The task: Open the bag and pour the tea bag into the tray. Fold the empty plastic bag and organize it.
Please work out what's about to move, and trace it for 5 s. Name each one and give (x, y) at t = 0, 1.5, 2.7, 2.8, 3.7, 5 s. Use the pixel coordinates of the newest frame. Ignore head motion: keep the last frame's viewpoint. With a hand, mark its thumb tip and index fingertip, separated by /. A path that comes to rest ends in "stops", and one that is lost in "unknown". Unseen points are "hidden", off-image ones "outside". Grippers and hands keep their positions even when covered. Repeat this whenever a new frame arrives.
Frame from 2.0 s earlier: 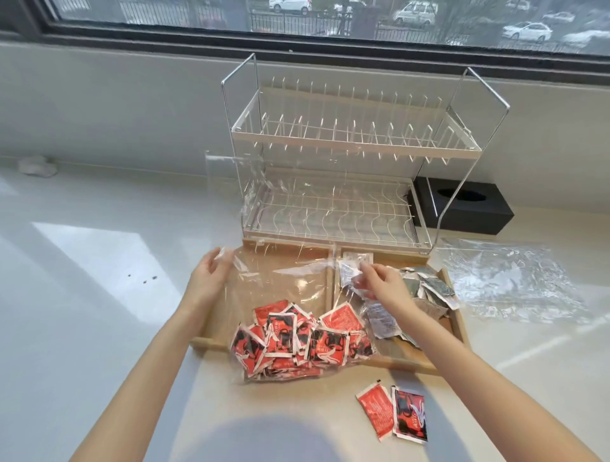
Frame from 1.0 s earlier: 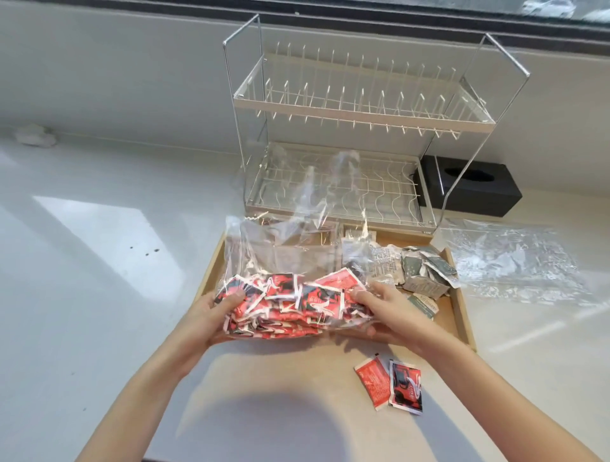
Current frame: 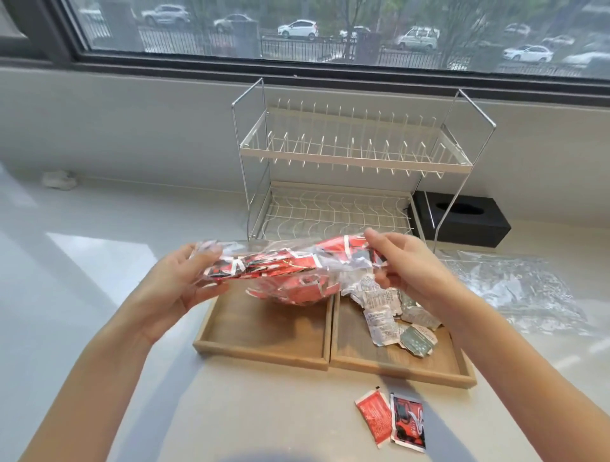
clear plastic zip bag: (291, 267) (333, 139) (341, 328) (342, 326) (347, 304) (591, 316)
pile of red tea bags: (291, 273) (283, 297) stops
left hand: (226, 250)/(234, 248) (229, 104)/(243, 78) (268, 348)/(267, 323) (262, 342)/(259, 321) (282, 284)/(287, 272) (455, 279)/(478, 279)
right hand: (362, 229)/(354, 244) (443, 117)/(423, 100) (421, 372)/(409, 363) (425, 362)/(413, 358) (412, 292)/(410, 278) outside

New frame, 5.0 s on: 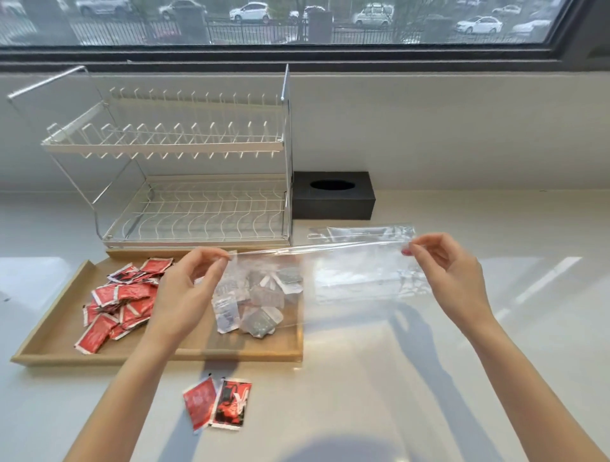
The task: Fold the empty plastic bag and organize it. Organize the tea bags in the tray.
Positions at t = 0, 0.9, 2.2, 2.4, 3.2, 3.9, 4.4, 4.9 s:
clear plastic zip bag: (319, 281) (383, 274) (365, 263) stops
left hand: (225, 260)/(234, 258) (333, 250)/(324, 231) (355, 244)/(341, 227) (356, 245)/(342, 227) (343, 242)/(329, 219) (255, 314)/(251, 287) (209, 392)/(206, 363) (210, 399)/(207, 373)
right hand: (410, 245)/(412, 246) (444, 242)/(434, 226) (378, 245)/(378, 228) (377, 244)/(377, 227) (367, 243)/(370, 217) (295, 315)/(293, 290) (226, 390)/(230, 366) (230, 398)/(239, 374)

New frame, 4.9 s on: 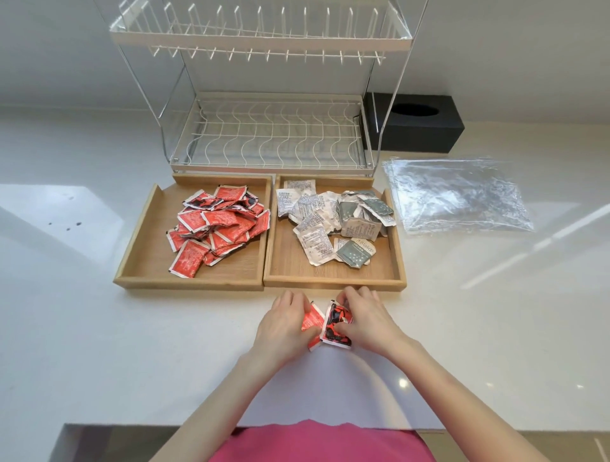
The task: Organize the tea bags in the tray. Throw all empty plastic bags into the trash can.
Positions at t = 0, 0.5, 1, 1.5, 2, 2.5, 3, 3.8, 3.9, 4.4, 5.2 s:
clear plastic zip bag: (456, 195) (456, 195) (456, 195) (456, 195) (456, 195) (456, 195) (456, 195) (456, 195) (456, 195) (456, 195) (436, 208)
crinkled clear plastic bag: (458, 197) (458, 197) (458, 197) (458, 197) (458, 197) (458, 197) (458, 197) (458, 197) (458, 197) (458, 197) (435, 208)
red tea bag: (312, 324) (279, 319) (240, 317) (212, 270) (224, 256) (225, 266) (235, 266) stops
red and black tea bag: (337, 325) (314, 307) (239, 249) stops
left hand: (318, 321)/(308, 299) (281, 316)/(278, 294) (233, 308)/(234, 309) (208, 264)/(204, 257) (218, 247)/(212, 236) (227, 260)/(220, 236) (259, 222)/(244, 185) (454, 205)/(439, 156) (467, 206)/(450, 159) (472, 190)/(452, 156) (441, 175)/(428, 156)
right hand: (336, 322)/(339, 301) (325, 294)/(314, 292) (245, 240)/(241, 232) (239, 260)/(234, 256) (243, 242)/(246, 243) (238, 266)/(231, 246) (283, 232)/(279, 195) (484, 216)/(491, 174) (495, 216)/(501, 175) (500, 199)/(497, 166) (460, 176)/(457, 150)

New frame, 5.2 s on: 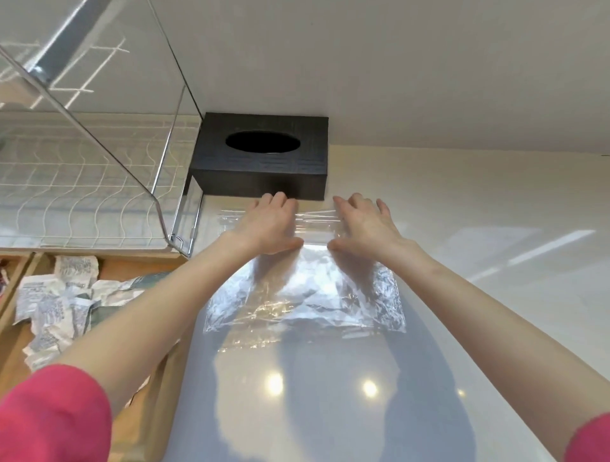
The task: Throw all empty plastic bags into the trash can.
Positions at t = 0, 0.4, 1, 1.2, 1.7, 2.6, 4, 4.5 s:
clear plastic zip bag: (307, 276) (311, 307) (306, 427) (299, 432) (308, 418) (299, 446) outside outside
crinkled clear plastic bag: (311, 273) (317, 304) (313, 421) (306, 428) (316, 415) (304, 446) outside outside
left hand: (302, 238)/(293, 206) (307, 267)/(296, 245) (280, 373)/(287, 368) (272, 404)/(282, 394) (251, 429)/(256, 419) outside/(210, 449) outside outside
right hand: (330, 239)/(335, 198) (344, 247)/(339, 237) (332, 346)/(336, 280) (336, 396)/(404, 323) outside/(359, 419) outside outside outside

